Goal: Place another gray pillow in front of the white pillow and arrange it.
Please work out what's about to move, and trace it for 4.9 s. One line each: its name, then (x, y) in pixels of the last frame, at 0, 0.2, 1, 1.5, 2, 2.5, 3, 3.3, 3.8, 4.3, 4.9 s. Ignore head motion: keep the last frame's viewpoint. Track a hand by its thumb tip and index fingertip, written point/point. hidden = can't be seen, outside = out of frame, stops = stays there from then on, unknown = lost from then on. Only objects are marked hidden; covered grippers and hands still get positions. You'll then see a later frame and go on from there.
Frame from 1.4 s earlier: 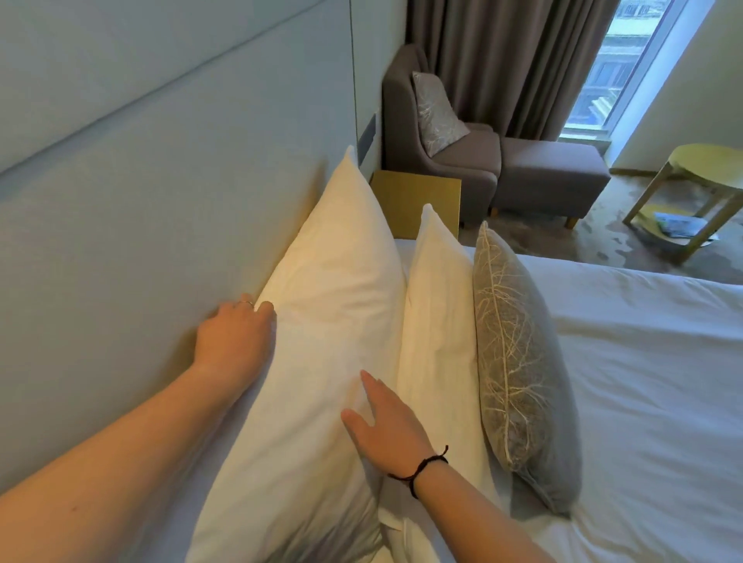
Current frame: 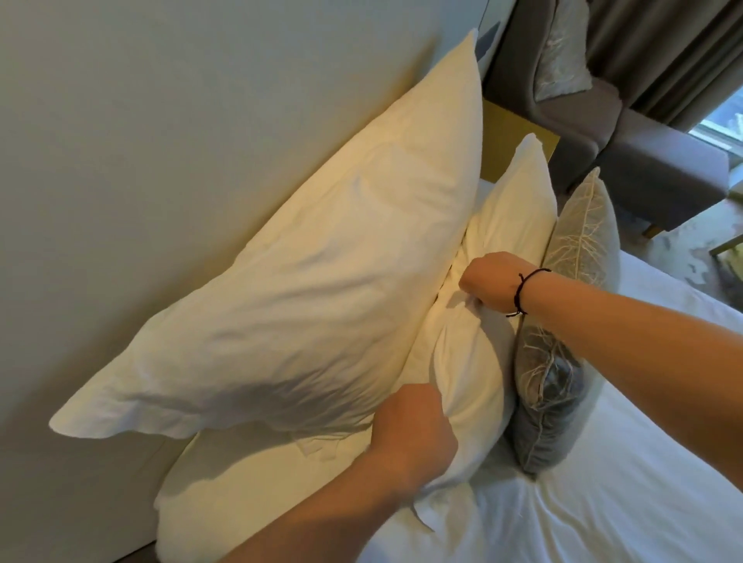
smaller white pillow: (476, 337) (473, 342) (486, 375) (480, 375) (516, 337) (519, 314) (623, 308) (623, 308) (623, 308) (623, 308) (499, 344)
gray pillow with branch pattern: (563, 337) (563, 337) (563, 337) (563, 337) (575, 324) (572, 324) (565, 340) (556, 348) (546, 357) (502, 315) (539, 308)
left hand: (441, 404)/(433, 391) (443, 430)/(423, 422) (355, 428)/(338, 438) (324, 458)/(302, 472) (463, 306)/(457, 287) (486, 229)/(485, 228) (592, 296)/(544, 308) (592, 337)/(568, 347) (573, 331)/(538, 338) (527, 272)/(483, 293) (429, 455)/(393, 391)
right hand: (488, 290)/(487, 293) (483, 300)/(486, 303) (416, 391)/(429, 349) (400, 389)/(421, 348) (539, 353)/(560, 312) (574, 380)/(626, 331) (588, 373)/(570, 363) (620, 366)/(629, 368) (599, 374)/(592, 378) (532, 320)/(517, 323) (570, 345)/(567, 345)

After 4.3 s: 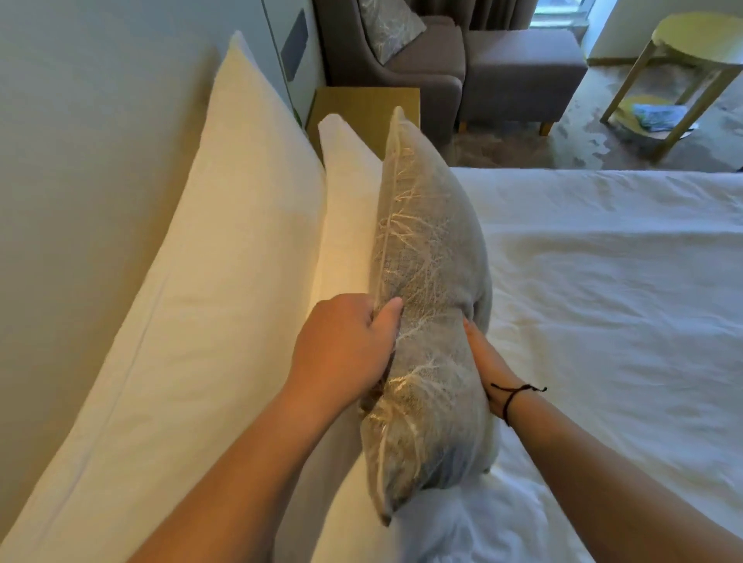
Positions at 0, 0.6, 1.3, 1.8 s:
smaller white pillow: (342, 279) (373, 380) (373, 450) (383, 493)
gray pillow with branch pattern: (430, 313) (479, 320) (496, 374) (548, 517)
left hand: (401, 293)/(367, 341) (404, 552)/(341, 486) outside outside
right hand: (456, 309)/(450, 310) (482, 352)/(496, 326) (424, 446)/(464, 349) outside/(497, 466)

